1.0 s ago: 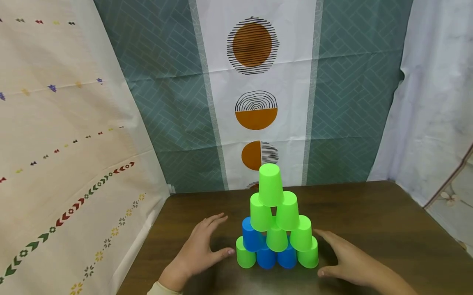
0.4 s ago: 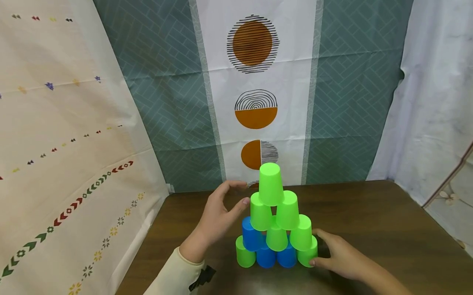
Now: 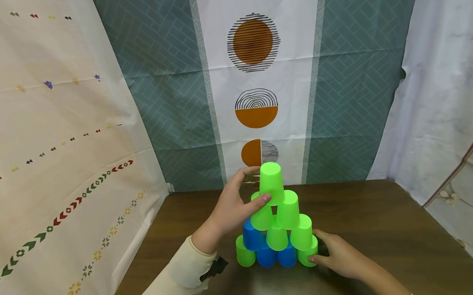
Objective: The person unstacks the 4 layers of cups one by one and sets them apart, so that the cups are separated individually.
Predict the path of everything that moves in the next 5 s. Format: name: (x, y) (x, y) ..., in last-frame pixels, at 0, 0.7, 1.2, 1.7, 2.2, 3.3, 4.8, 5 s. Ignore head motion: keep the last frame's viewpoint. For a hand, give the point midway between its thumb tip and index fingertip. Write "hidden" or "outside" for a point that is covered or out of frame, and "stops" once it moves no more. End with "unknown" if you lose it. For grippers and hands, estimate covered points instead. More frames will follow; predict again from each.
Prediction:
green plastic cup: (271, 184) (272, 183) (223, 180) (199, 209) (196, 214) stops
left hand: (264, 183) (272, 186) (224, 182) (196, 210) (191, 215) (193, 218) (251, 205) (257, 209)

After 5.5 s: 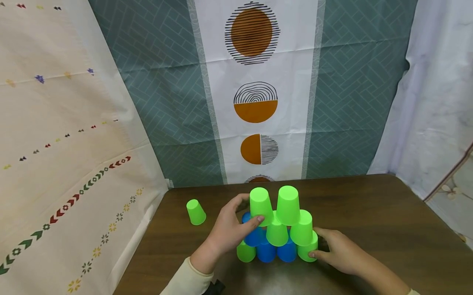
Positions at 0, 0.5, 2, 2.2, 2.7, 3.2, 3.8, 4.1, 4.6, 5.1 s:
green plastic cup: (261, 206) (235, 198) (185, 228) (187, 229) (189, 227) stops
left hand: (258, 209) (232, 200) (181, 228) (182, 229) (184, 229) (184, 227) (184, 226) (180, 218) (218, 202) (266, 200)

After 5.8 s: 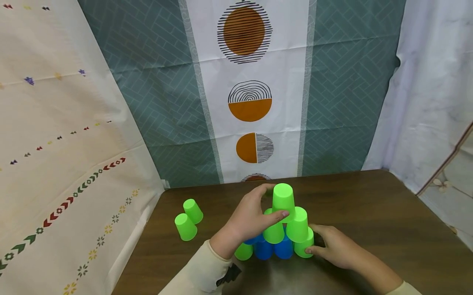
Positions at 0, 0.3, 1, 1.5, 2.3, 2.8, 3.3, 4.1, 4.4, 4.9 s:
green plastic cup: (284, 203) (284, 203) (228, 198) (185, 224) (173, 248) (176, 251) (178, 247) (180, 243) (181, 243) (176, 240)
left hand: (281, 199) (282, 201) (226, 198) (182, 224) (169, 249) (173, 252) (174, 248) (177, 245) (176, 243) (184, 224)

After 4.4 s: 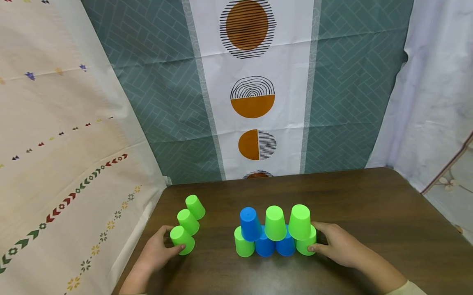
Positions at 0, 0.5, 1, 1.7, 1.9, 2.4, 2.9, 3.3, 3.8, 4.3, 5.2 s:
blue plastic cup: (251, 224) (251, 224) (251, 224) (251, 223) (250, 222) (224, 198) (220, 200) (218, 201) (215, 201) stops
left hand: (178, 240) (186, 221) (233, 212) (247, 217) (245, 215) (219, 193) (214, 194) (211, 196) (209, 196) (209, 194) (219, 189)

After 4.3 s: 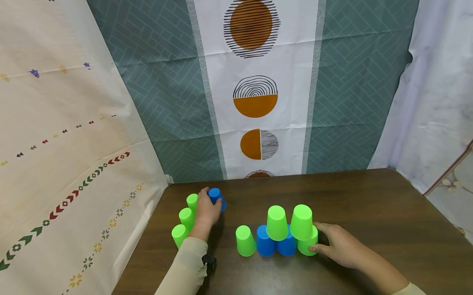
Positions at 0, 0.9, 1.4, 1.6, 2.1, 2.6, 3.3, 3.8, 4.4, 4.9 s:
green plastic cup: (277, 223) (277, 223) (277, 223) (277, 223) (277, 223) (277, 222) (245, 202) (220, 207) (217, 214) (216, 213)
left hand: (211, 194) (221, 188) (255, 202) (268, 212) (278, 219) (276, 218) (240, 197) (216, 201) (212, 208) (211, 208)

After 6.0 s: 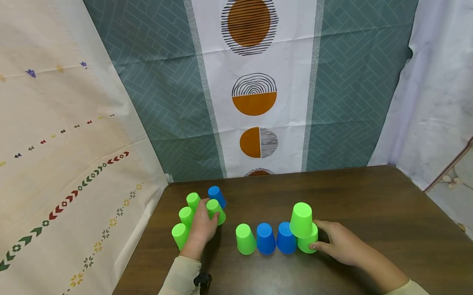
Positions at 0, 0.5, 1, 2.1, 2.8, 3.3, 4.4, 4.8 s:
green plastic cup: (301, 220) (301, 220) (301, 220) (301, 220) (297, 215) (266, 201) (215, 216) (214, 223)
left hand: (211, 206) (210, 204) (234, 191) (305, 215) (297, 211) (265, 196) (212, 211) (210, 217)

